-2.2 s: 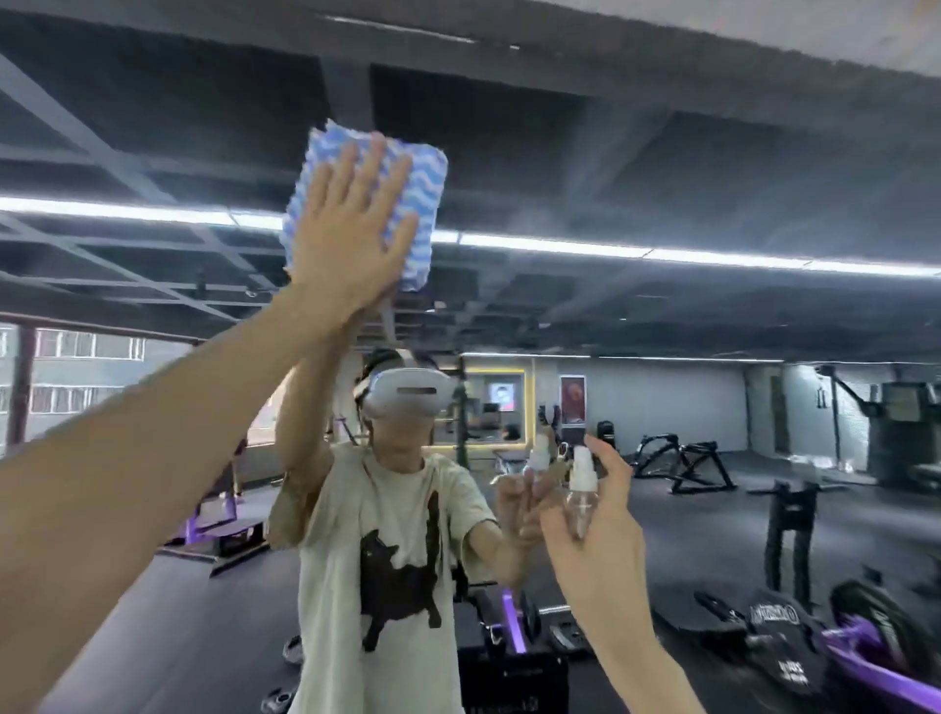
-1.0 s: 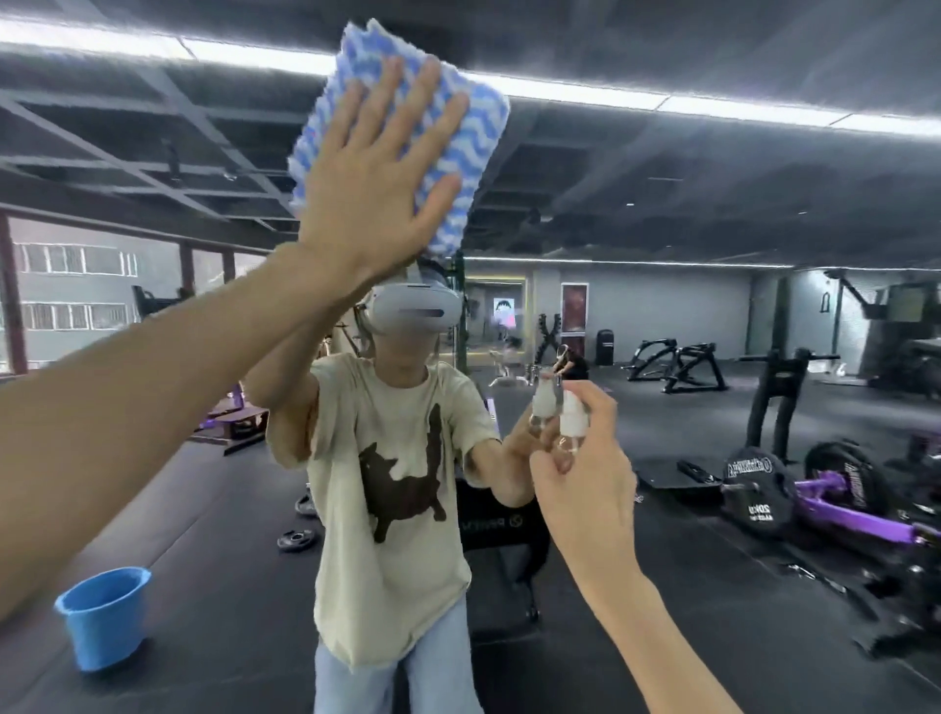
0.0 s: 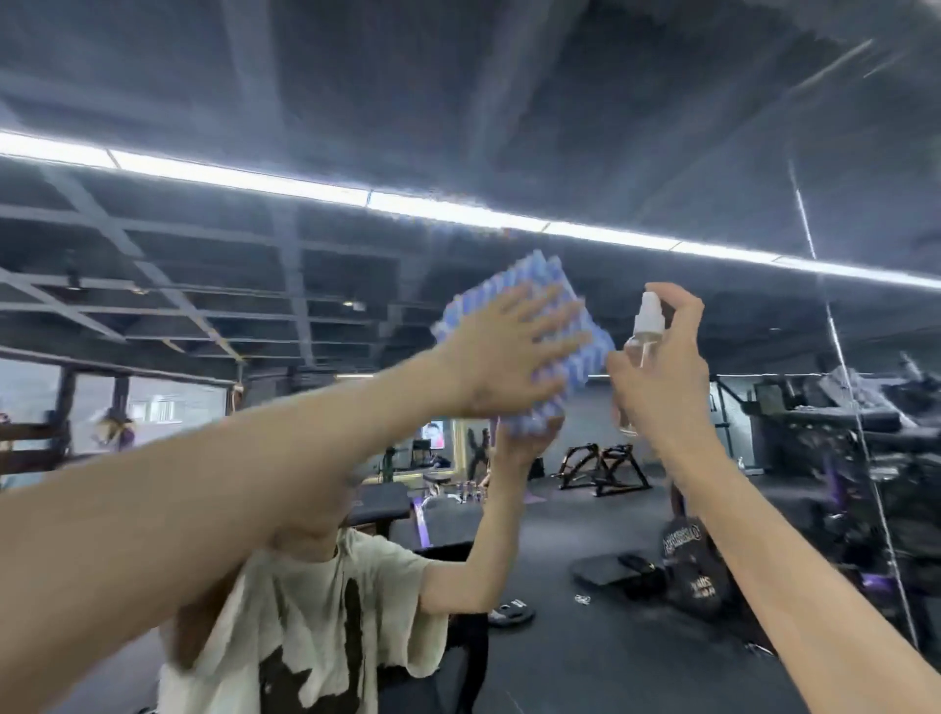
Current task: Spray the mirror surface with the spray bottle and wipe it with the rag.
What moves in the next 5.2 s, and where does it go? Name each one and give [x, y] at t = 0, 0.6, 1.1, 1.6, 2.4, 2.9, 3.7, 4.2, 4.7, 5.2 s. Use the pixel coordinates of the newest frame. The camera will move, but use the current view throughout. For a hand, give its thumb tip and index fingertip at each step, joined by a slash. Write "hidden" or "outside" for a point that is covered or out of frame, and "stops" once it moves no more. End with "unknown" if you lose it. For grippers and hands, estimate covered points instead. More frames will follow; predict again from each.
blue and white wavy-striped rag: [525, 339] [526, 348] [391, 141] [436, 86] outside [471, 37] [543, 146] [359, 317] [409, 156] [434, 118]
small clear spray bottle with white nozzle: [641, 356] [552, 295] [223, 132] [112, 139] [88, 41] [215, 41] [317, 89] [239, 279] [135, 248] [100, 210]
left hand: [561, 363]/[574, 317] [594, 276]/[559, 278] [240, 70]/[247, 97] [140, 43]/[163, 99] outside/[128, 12] outside/[258, 14] [350, 3]/[363, 57] [284, 203]/[267, 163] [152, 148]/[179, 139] [113, 101]/[138, 89]
right hand: [620, 356]/[643, 287] [539, 292]/[560, 277] [350, 126]/[364, 104] [401, 66]/[430, 28] outside [439, 17]/outside [517, 125]/[547, 97] [320, 358]/[306, 301] [333, 175]/[353, 143] [392, 101]/[433, 63]

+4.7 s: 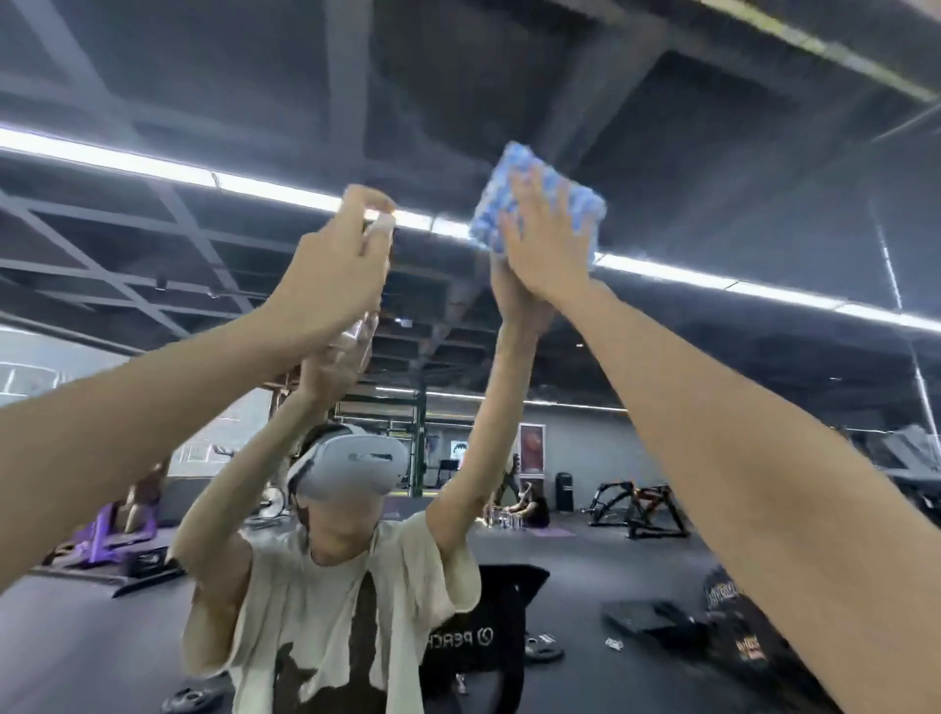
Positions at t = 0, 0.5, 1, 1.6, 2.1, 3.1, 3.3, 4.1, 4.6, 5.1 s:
blue and white wavy-striped rag: [538, 210] [559, 178] [437, 264] [615, 344] [580, 305] [607, 338] [493, 349] [392, 416] [483, 496] [480, 459]
small clear spray bottle with white nozzle: [360, 283] [335, 252] [331, 284] [464, 339] [464, 382] [435, 423] [435, 399] [317, 487] [308, 578] [243, 612]
left hand: [391, 212]/[400, 203] [366, 177]/[374, 165] [369, 281]/[369, 210] [489, 336]/[507, 273] [486, 382]/[509, 316] [450, 433]/[478, 362] [459, 406]/[474, 336] [359, 486]/[375, 405] [338, 567]/[371, 485] [268, 602]/[301, 520]
right hand: [477, 224]/[488, 196] [526, 165]/[561, 134] [410, 286]/[395, 237] [582, 349]/[598, 303] [559, 309]/[566, 262] [576, 332]/[611, 299] [445, 393]/[453, 342] [346, 486]/[337, 435] [450, 542]/[441, 472] [435, 438]/[437, 442]

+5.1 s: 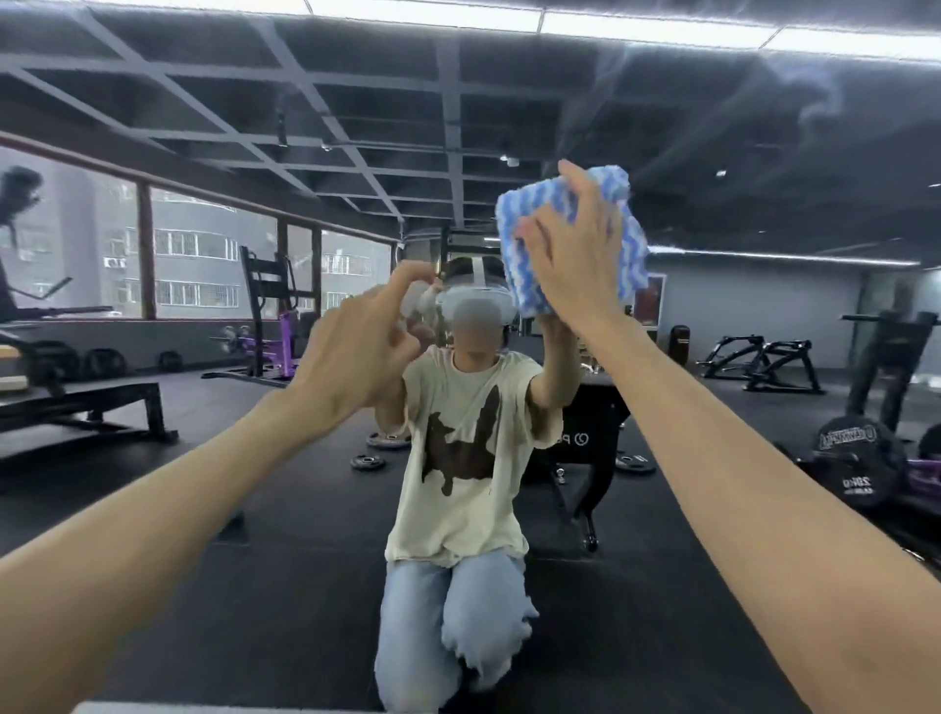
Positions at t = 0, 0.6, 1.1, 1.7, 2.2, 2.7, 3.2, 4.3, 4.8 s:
blue and white wavy-striped rag: [572, 241] [534, 246] [404, 348] [446, 264] [504, 260] [652, 163] [789, 95] [800, 124] [674, 77]
small clear spray bottle with white nozzle: [401, 327] [341, 411] [276, 446] [303, 444] [318, 360] [480, 250] [554, 228] [527, 237] [510, 229]
left hand: [416, 324]/[431, 271] [351, 406]/[365, 362] [300, 451]/[305, 397] [322, 445]/[329, 396] [338, 364]/[342, 305] [493, 246]/[506, 184] [575, 224]/[591, 169] [540, 240]/[561, 182] [519, 238]/[541, 175]
right hand: [532, 221]/[534, 229] [478, 224]/[491, 193] [360, 370]/[341, 346] [393, 260]/[395, 208] [462, 260]/[480, 209] [611, 161]/[647, 101] [751, 90]/[804, 40] [770, 93]/[838, 67] [629, 67]/[654, 3]

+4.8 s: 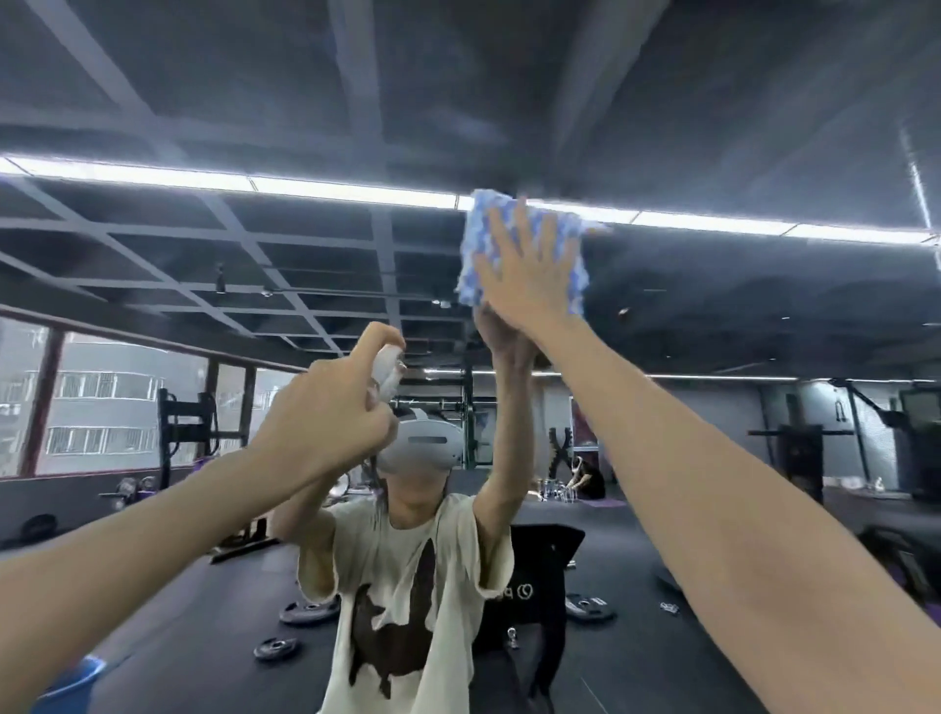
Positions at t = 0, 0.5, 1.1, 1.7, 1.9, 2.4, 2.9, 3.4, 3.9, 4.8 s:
blue and white wavy-striped rag: [525, 256] [423, 251] [495, 357] [417, 498] [412, 508] outside outside outside outside outside
small clear spray bottle with white nozzle: [372, 395] [363, 368] [275, 514] [157, 709] outside outside outside outside outside outside
left hand: [382, 403]/[401, 342] [388, 353]/[389, 312] [294, 555]/[331, 450] outside/[216, 619] outside/[184, 661] outside outside outside outside outside/[239, 665]
right hand: [484, 248]/[500, 203] [385, 267]/[369, 219] [450, 345]/[465, 299] [361, 501]/[376, 442] [359, 506]/[374, 449] outside outside outside outside/[472, 710] outside

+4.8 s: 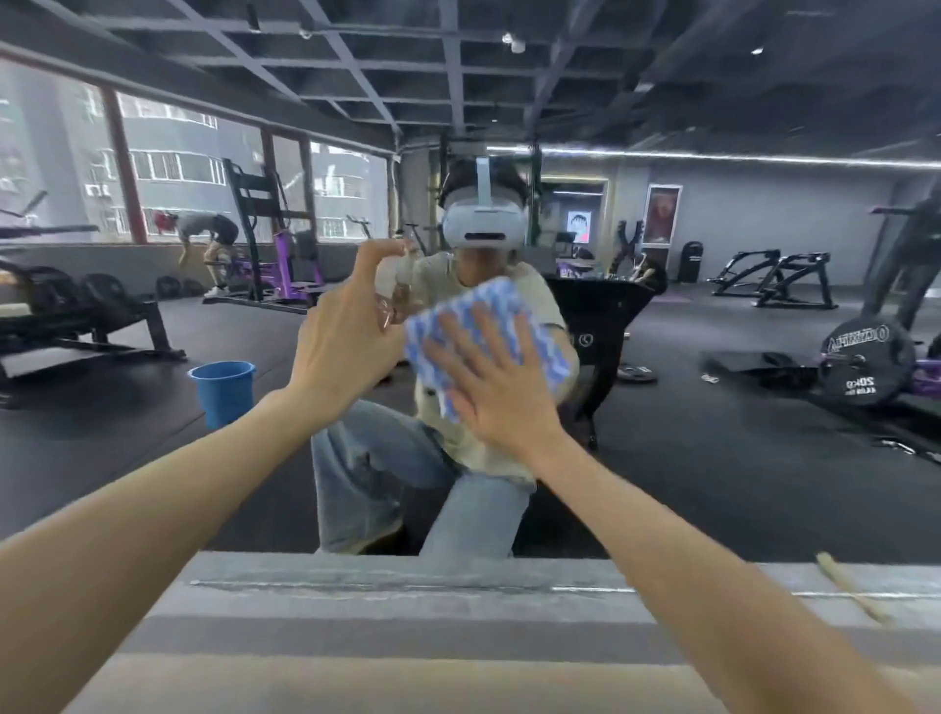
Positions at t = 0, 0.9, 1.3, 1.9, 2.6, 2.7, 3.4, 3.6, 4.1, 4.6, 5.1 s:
blue and white wavy-striped rag: [485, 345] outside outside outside outside outside [421, 136] [409, 163] [430, 179] [394, 322] [389, 356]
small clear spray bottle with white nozzle: [379, 306] [436, 122] [402, 62] outside outside outside [307, 151] [251, 208] [219, 255] [265, 302] [255, 314]
left hand: [400, 319]/[396, 253] [440, 135]/[466, 43] [403, 81]/outside outside outside outside [325, 167]/[324, 72] [271, 211]/[262, 138] [231, 265]/[233, 189] [274, 316]/[286, 242] [264, 333]/[280, 256]
right hand: [450, 365]/[436, 318] outside outside outside outside outside [380, 171]/[354, 106] [393, 196]/[352, 154] [407, 205]/[370, 149] [375, 341]/[342, 305] [377, 377]/[334, 350]

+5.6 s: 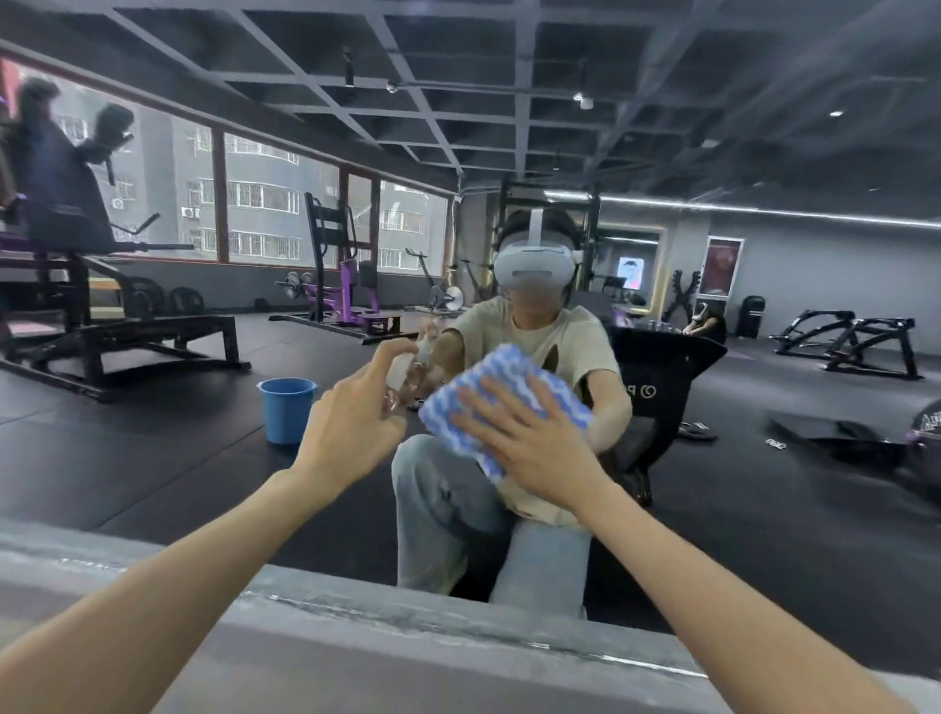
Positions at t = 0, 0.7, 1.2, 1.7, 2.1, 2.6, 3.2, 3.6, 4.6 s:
blue and white wavy-striped rag: [504, 411] [467, 340] [412, 357] [397, 322] [362, 313] [314, 288] [279, 248] [299, 208] [402, 230]
small clear spray bottle with white nozzle: [388, 397] [352, 421] [333, 367] [350, 310] [349, 292] [408, 255] [409, 212] [465, 214] [478, 181]
left hand: [383, 417]/[414, 346] [358, 443]/[382, 369] [349, 383]/[365, 308] [354, 326]/[361, 240] [358, 295]/[354, 214] [320, 288]/[343, 255] [291, 253]/[322, 203] [324, 223]/[339, 160] [430, 146]/[456, 205]
right hand: [486, 430]/[456, 398] [446, 362]/[428, 308] [375, 382]/[355, 338] [356, 351]/[347, 317] [329, 332]/[331, 308] [394, 270]/[429, 180] [383, 203]/[407, 133] [451, 215]/[462, 142] [451, 159]/[494, 153]

